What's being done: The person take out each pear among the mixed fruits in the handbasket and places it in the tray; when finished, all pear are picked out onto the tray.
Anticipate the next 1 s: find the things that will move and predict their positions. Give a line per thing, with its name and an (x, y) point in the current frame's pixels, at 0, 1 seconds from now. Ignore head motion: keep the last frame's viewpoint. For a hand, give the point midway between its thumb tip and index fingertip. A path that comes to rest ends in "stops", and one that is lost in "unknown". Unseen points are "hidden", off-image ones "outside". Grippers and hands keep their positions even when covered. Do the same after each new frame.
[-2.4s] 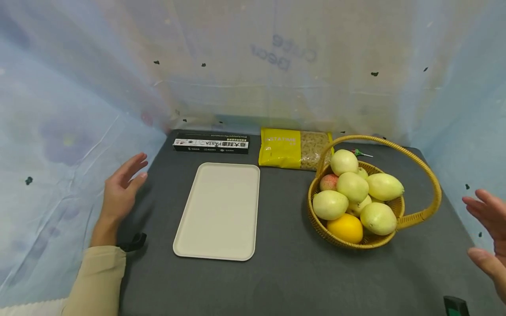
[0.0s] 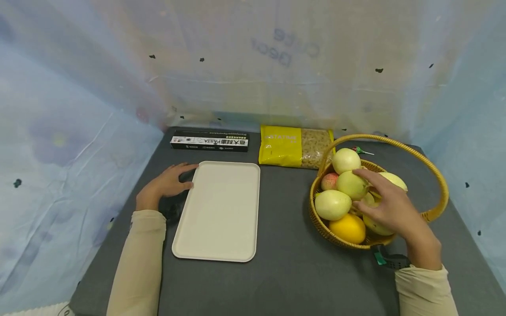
pale green pear: (352, 185) (321, 174)
right hand: (351, 187) (324, 175)

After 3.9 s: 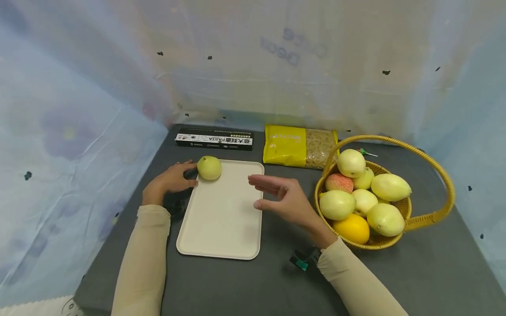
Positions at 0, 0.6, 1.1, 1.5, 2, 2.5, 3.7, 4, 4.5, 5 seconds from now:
pale green pear: (337, 205) (337, 205) (337, 205) (335, 203) (335, 204) (334, 203) (265, 161) (247, 158) (237, 167) (233, 167)
right hand: (249, 192) (350, 209) (350, 202) (336, 201) (334, 201) (329, 200) (262, 160) (243, 157) (232, 164) (229, 165)

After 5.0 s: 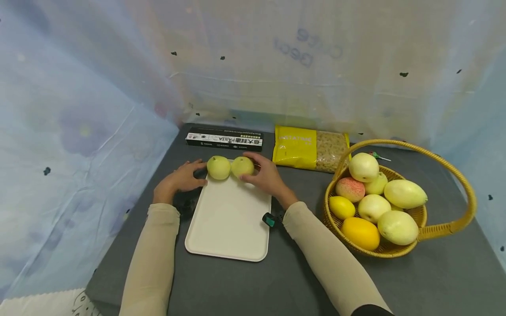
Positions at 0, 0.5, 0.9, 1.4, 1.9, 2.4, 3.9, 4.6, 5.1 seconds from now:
pale green pear: (398, 227) (398, 227) (398, 227) (398, 227) (394, 226) (391, 224) (231, 184) (214, 191) (215, 189)
right hand: (238, 166) (260, 180) (331, 207) (386, 226) (386, 227) (382, 220) (227, 184) (208, 190) (215, 188)

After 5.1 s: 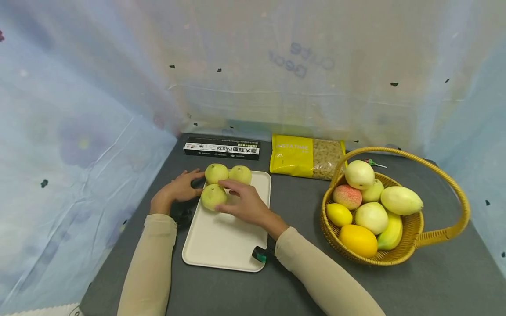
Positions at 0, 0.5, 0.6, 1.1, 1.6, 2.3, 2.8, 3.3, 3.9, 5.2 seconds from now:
pale green pear: (360, 175) (360, 175) (360, 175) (360, 175) (359, 175) (363, 177) (350, 200) (298, 204) (261, 200) (238, 200)
right hand: (213, 197) (281, 196) (304, 191) (369, 164) (360, 169) (357, 172) (346, 198) (296, 202) (257, 200) (234, 200)

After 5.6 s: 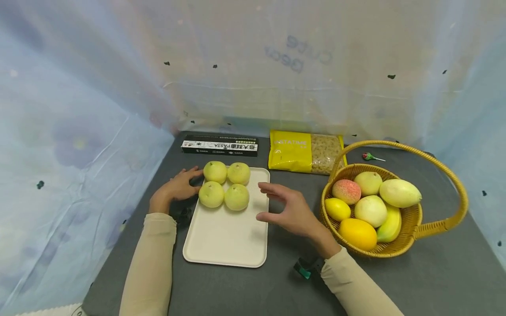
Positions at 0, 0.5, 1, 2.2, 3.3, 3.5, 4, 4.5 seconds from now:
pale green pear: (400, 193) (400, 193) (395, 191) (388, 191) (313, 203) (287, 207) (235, 220) (212, 226)
right hand: (255, 201) (338, 187) (381, 176) (385, 187) (308, 203) (282, 207) (228, 221) (205, 227)

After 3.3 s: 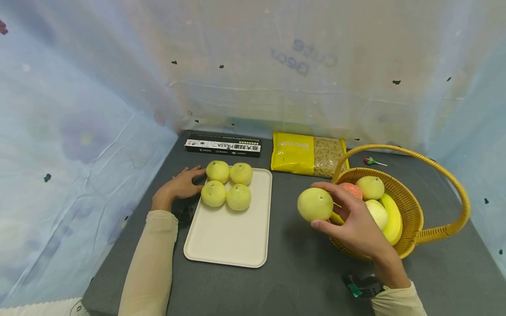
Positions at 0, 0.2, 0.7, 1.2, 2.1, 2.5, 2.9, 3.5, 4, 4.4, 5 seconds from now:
pale green pear: (315, 205) (290, 208) (237, 220) (213, 225) (207, 220) stops
right hand: (311, 205) (285, 208) (231, 221) (207, 226) (211, 223) (286, 207) (360, 198) (378, 202) (368, 212) (370, 206) (375, 202)

